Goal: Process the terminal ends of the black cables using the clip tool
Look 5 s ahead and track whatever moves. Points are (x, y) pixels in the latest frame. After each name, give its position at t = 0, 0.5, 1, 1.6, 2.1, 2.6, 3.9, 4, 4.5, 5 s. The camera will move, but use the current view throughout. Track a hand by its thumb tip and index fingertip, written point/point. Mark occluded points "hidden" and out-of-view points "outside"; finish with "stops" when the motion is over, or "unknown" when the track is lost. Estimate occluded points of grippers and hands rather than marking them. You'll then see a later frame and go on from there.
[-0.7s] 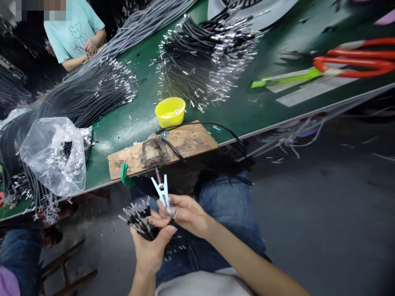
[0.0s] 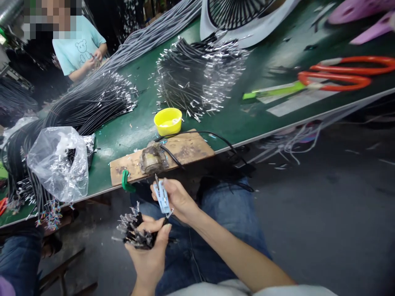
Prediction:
bundle of short black cables: (142, 238) (146, 242) (153, 244) (154, 241) (149, 252) hidden (147, 240) (145, 240) (137, 232) (141, 242)
left hand: (165, 224)/(165, 226) (166, 231)/(167, 221) (168, 231)/(167, 238) (166, 231)/(163, 240) (167, 237)/(172, 244) unknown
right hand: (162, 177)/(162, 194) (182, 195)/(188, 210) (167, 214)/(174, 231) (163, 215)/(169, 225) (175, 232)/(170, 236) (179, 257)/(170, 256) (174, 228)/(175, 235) (169, 213)/(173, 219) (155, 182)/(161, 201) (179, 190)/(182, 210)

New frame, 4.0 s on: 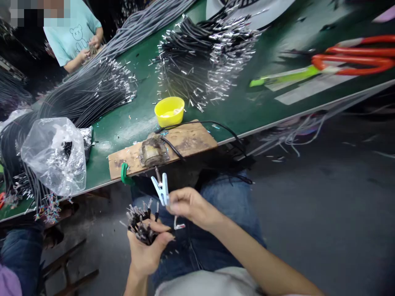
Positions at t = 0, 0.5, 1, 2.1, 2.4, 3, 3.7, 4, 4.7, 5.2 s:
bundle of short black cables: (145, 233) (137, 225) (141, 234) (153, 230) (152, 229) (146, 228) (149, 232) (152, 232) (141, 230) (144, 226)
left hand: (169, 231)/(170, 234) (161, 216)/(162, 216) (163, 223)/(165, 217) (167, 219)/(165, 220) (161, 218)/(169, 230) (157, 216)/(161, 220) (162, 218)/(162, 223) (162, 221)/(163, 224) (158, 223)/(155, 223) (154, 219)/(157, 226)
right hand: (169, 206)/(173, 212) (155, 175)/(161, 194) (180, 183)/(182, 203) (173, 207)/(169, 217) (167, 205)/(162, 214) (173, 227)/(165, 232) (169, 213)/(166, 210) (167, 215)/(167, 217) (166, 186)/(168, 200) (166, 208)/(165, 212)

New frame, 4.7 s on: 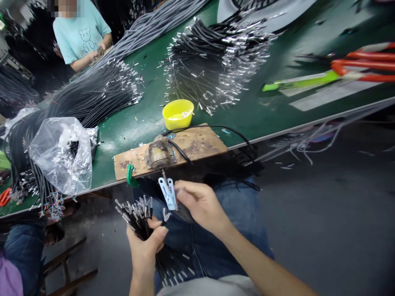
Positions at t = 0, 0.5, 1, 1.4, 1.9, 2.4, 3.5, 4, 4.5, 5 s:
bundle of short black cables: (145, 232) (149, 228) (151, 229) (141, 233) (147, 232) (158, 238) (159, 239) (154, 232) (147, 224) (151, 233)
left hand: (164, 226)/(160, 226) (160, 222)/(162, 228) (172, 228)/(167, 227) (166, 224)/(163, 224) (171, 224)/(169, 230) (176, 230)/(175, 229) (178, 228)/(173, 237) (178, 228)/(175, 230) (169, 217)/(166, 219) (171, 225)/(169, 219)
right hand: (175, 189)/(175, 203) (172, 211)/(171, 215) (171, 199)/(174, 208) (162, 176)/(167, 193) (183, 174)/(180, 198) (166, 224)/(166, 224) (176, 213)/(179, 224) (177, 213)/(177, 217) (159, 173)/(168, 189) (182, 186)/(194, 205)

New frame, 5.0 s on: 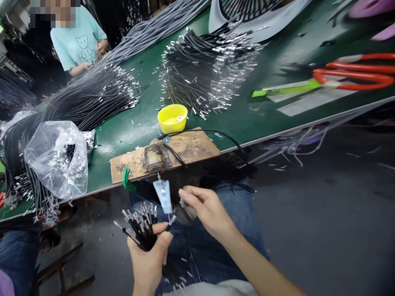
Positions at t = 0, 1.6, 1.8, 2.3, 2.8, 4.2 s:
bundle of short black cables: (147, 238) (153, 239) (149, 235) (146, 225) (148, 234) (153, 240)
left hand: (167, 229)/(165, 223) (170, 230)/(171, 237) (172, 231)/(168, 234) (168, 218)/(164, 227) (166, 223)/(169, 216) (170, 229)/(169, 237)
right hand: (177, 189)/(189, 209) (174, 224)/(171, 231) (169, 207)/(169, 213) (164, 177)/(156, 195) (179, 197)/(178, 202) (170, 222)/(169, 229)

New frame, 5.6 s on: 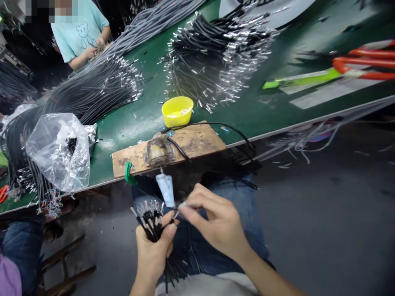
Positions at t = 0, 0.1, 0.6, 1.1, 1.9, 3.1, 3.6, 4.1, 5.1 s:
bundle of short black cables: (154, 233) (156, 235) (154, 229) (156, 232) (144, 232) (154, 233) (155, 233) (154, 236) (148, 229)
left hand: (173, 223)/(175, 216) (175, 223)/(180, 223) (161, 218)/(166, 233) (170, 220)/(168, 232) (166, 222)/(165, 221) (171, 222)/(170, 232) (163, 220)/(174, 238) (169, 224)/(179, 233) (169, 220)/(172, 222)
right hand: (176, 203)/(182, 215) (167, 217)/(169, 222) (168, 211)/(167, 224) (171, 209)/(174, 221) (159, 172)/(162, 191) (167, 209)/(171, 227) (168, 214)/(168, 218) (175, 213)/(173, 223) (185, 170)/(170, 181)

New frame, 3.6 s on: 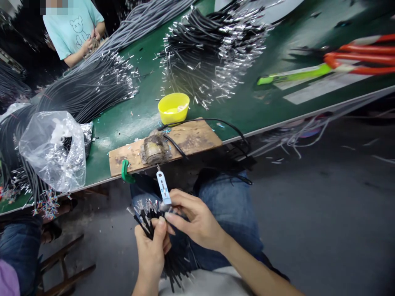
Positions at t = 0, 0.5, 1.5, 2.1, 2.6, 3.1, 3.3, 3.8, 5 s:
bundle of short black cables: (153, 231) (152, 234) (146, 227) (155, 231) (150, 231) (152, 232) (153, 231) (147, 233) (148, 228)
left hand: (161, 218)/(172, 236) (167, 221)/(177, 230) (167, 218)/(170, 219) (168, 219)/(172, 219) (164, 221)/(164, 229) (164, 221)/(171, 232) (164, 219)/(172, 235) (160, 217)/(166, 228) (165, 222)/(168, 228)
right hand: (166, 212)/(166, 215) (173, 211)/(171, 221) (182, 168)/(167, 179) (154, 219)/(156, 225) (168, 203)/(167, 214) (167, 207)/(165, 215) (171, 205)/(168, 209) (176, 218)/(168, 222) (169, 214)/(172, 225)

